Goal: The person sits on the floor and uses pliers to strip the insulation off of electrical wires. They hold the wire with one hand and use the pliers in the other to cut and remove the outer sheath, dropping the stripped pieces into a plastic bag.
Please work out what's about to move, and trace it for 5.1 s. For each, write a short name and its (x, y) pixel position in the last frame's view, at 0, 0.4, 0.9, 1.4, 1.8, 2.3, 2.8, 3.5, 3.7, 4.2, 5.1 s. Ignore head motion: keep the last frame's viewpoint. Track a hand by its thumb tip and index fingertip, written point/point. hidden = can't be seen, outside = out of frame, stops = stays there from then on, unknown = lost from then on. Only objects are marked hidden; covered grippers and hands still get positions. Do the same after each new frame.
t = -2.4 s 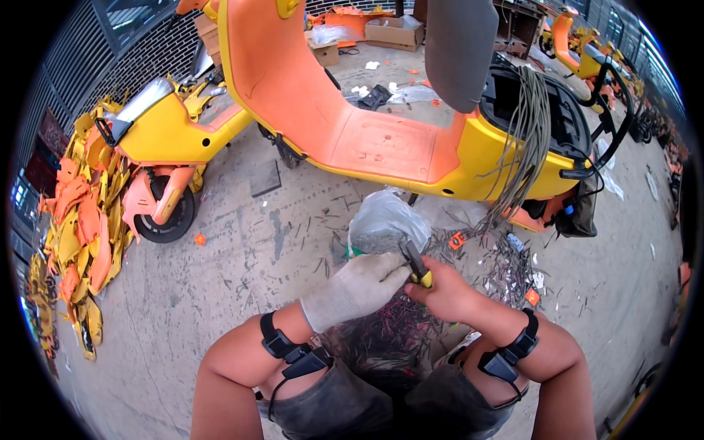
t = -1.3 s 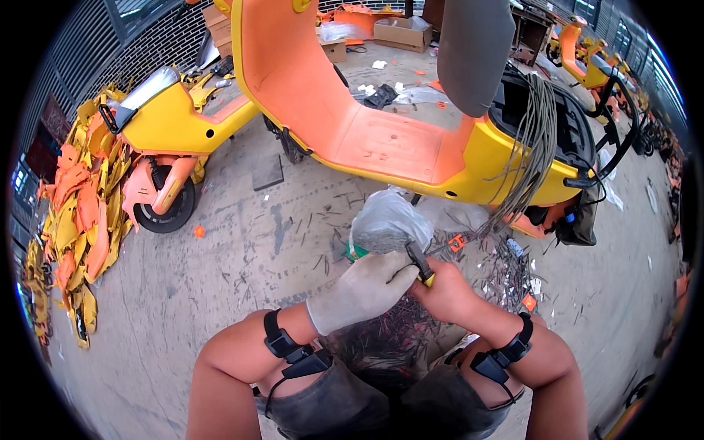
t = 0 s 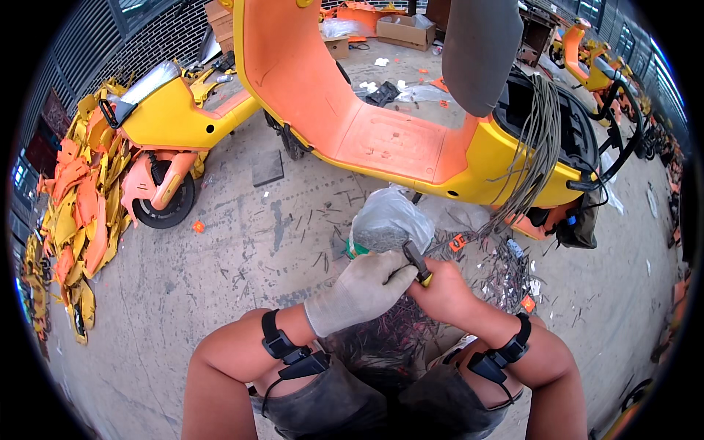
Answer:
pliers with green and yellow handles: (424, 274) (424, 274) (423, 273) (430, 268) (430, 270) (430, 271) (429, 274) (428, 273) (428, 268) (447, 267) (450, 266)
short piece of electrical wire: (409, 264) (409, 264) (409, 263) (416, 259) (417, 260) (417, 261) (416, 264) (414, 263) (416, 252) (420, 243) (425, 252)
left hand: (413, 271)/(407, 270) (412, 272)/(407, 271) (413, 271)/(408, 268) (412, 264)/(411, 261) (412, 263)/(413, 270) (413, 265)/(410, 273) (413, 268)/(410, 273) (412, 266)/(409, 272) (407, 257)/(409, 264) (407, 254)/(416, 261) (421, 266)/(420, 267)
right hand: (405, 280)/(409, 272) (405, 281)/(408, 272) (403, 280)/(408, 274) (409, 276)/(418, 268) (409, 278)/(417, 264) (411, 277)/(415, 264) (412, 279)/(408, 267) (411, 277)/(410, 267) (408, 273)/(408, 256) (426, 252)/(422, 249) (421, 251)/(433, 262)

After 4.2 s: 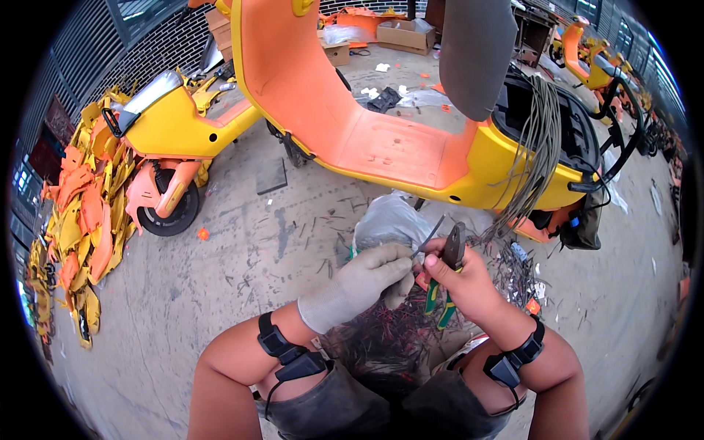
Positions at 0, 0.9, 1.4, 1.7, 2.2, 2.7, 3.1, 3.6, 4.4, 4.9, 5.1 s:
pliers with green and yellow handles: (448, 273) (451, 272) (447, 271) (452, 272) (456, 269) (458, 274) (520, 231) (454, 279) (450, 277) (455, 271) (456, 270)
short piece of electrical wire: (420, 250) (426, 258) (426, 254) (429, 261) (428, 259) (433, 262) (409, 276) (364, 192) (416, 258) (423, 266) (424, 267)
left hand: (407, 261)/(417, 268) (421, 273)/(420, 274) (422, 272)/(413, 274) (419, 270)/(424, 288) (426, 270)/(424, 285) (425, 270)/(426, 275) (403, 277)/(407, 284) (344, 214)/(353, 198) (405, 256)/(411, 256) (418, 275)/(425, 282) (419, 278)/(427, 284)
right hand: (426, 258)/(423, 256) (422, 258)/(434, 268) (423, 251)/(429, 265) (429, 263)/(424, 264) (428, 260)/(434, 268) (436, 251)/(444, 269) (507, 201)/(508, 220) (424, 278)/(446, 283) (427, 271)/(425, 257) (433, 254)/(431, 258) (434, 256)/(431, 262)

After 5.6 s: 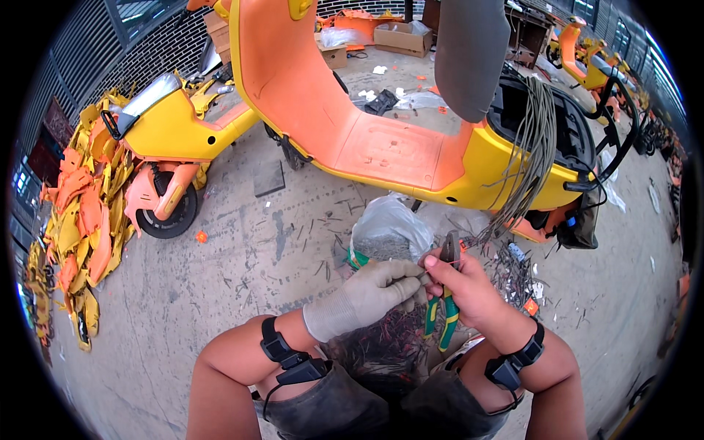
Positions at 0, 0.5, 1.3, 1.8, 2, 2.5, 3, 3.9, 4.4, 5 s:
pliers with green and yellow handles: (447, 277) (446, 275) (437, 292) (437, 292) (438, 293) (438, 297) (441, 302) (453, 285) (446, 287) (452, 283)
short piece of electrical wire: (425, 272) (420, 268) (425, 287) (425, 288) (425, 289) (426, 293) (424, 290) (416, 276) (420, 281) (405, 266)
left hand: (417, 281)/(424, 287) (409, 271)/(415, 273) (412, 279)/(414, 272) (412, 282)/(413, 278) (412, 285)/(411, 280) (419, 292)/(414, 289) (415, 296)/(418, 289) (411, 286)/(407, 283) (411, 283)/(407, 279) (395, 263)/(394, 260)
right hand: (425, 260)/(422, 267) (420, 271)/(420, 264) (410, 302)/(410, 284) (410, 305)/(412, 283) (414, 303)/(416, 281) (416, 303)/(414, 289) (414, 311)/(409, 305) (427, 285)/(424, 271) (425, 288)/(427, 279) (431, 292)/(431, 291)

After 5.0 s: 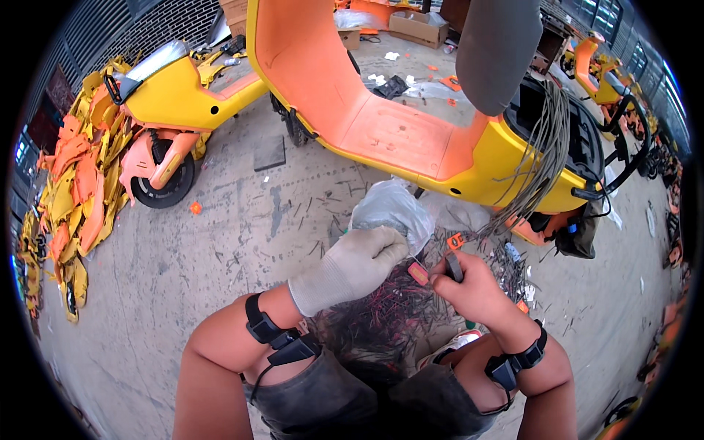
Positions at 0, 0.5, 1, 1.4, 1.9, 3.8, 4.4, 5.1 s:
pliers with green and yellow handles: (456, 275) (458, 273) (450, 283) (461, 271) (431, 297) (441, 297) (449, 281) (449, 281)
short piece of electrical wire: (410, 253) (367, 217) (414, 241) (422, 240) (423, 234) (431, 271) (421, 255) (422, 269)
left hand: (401, 248)/(399, 245) (364, 220)/(368, 227) (404, 246)/(406, 248) (405, 239)/(408, 238) (401, 235)/(406, 235) (421, 285)/(419, 285) (412, 263)/(409, 268) (415, 273)/(414, 268)
right hand: (434, 283)/(434, 281) (431, 274)/(434, 276) (425, 277)/(421, 237) (430, 264)/(433, 240) (414, 305)/(410, 269) (416, 304)/(409, 267) (428, 287)/(421, 252) (427, 281)/(429, 266)

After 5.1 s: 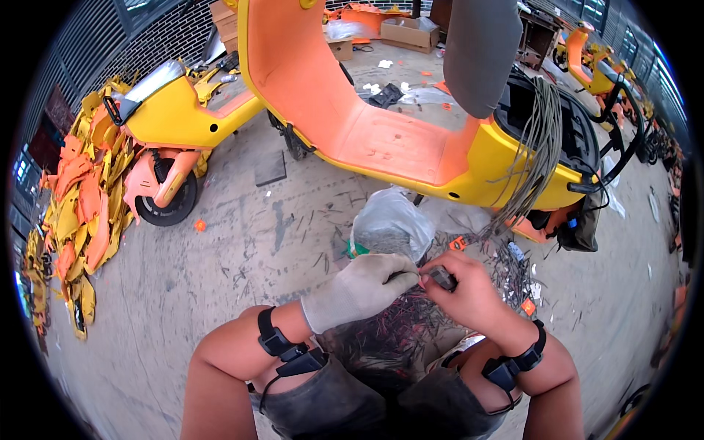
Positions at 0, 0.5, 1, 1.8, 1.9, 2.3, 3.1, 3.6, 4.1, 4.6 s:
pliers with green and yellow handles: (447, 284) (442, 285) (444, 286) (446, 290) (447, 290) (451, 293) (465, 286) (469, 274) (448, 277) (447, 283)
short piece of electrical wire: (419, 274) (420, 277) (417, 285) (407, 284) (407, 284) (407, 283) (383, 242) (403, 256) (417, 266) (416, 283)
left hand: (413, 278)/(412, 274) (411, 283)/(411, 276) (405, 281)/(404, 277) (388, 278)/(389, 273) (387, 277)/(389, 273) (386, 281)/(387, 275) (371, 240)/(372, 240) (394, 249)/(398, 262) (414, 269)/(415, 279) (408, 290)/(407, 280)
right hand: (426, 285)/(426, 270) (425, 291)/(431, 278) (429, 293)/(434, 284) (430, 300)/(436, 291) (430, 300)/(436, 290) (436, 302)/(441, 293) (435, 289)/(435, 287) (439, 271)/(442, 258) (421, 276)/(424, 263) (422, 282)/(431, 279)

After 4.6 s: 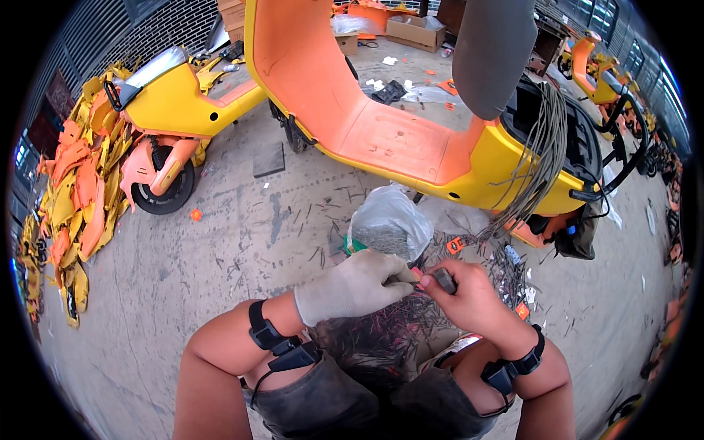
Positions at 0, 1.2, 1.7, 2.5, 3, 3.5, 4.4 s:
pliers with green and yellow handles: (448, 284) (482, 278) (470, 280) (461, 281) (457, 281) stops
left hand: (408, 289)/(407, 279) (394, 283)/(401, 270) (403, 286)/(403, 276) (399, 284)/(402, 273) (402, 287)/(403, 276) stops
right hand: (423, 282)/(431, 278) (456, 271)/(463, 266) (447, 278)/(452, 269) (441, 283)/(447, 272) stops

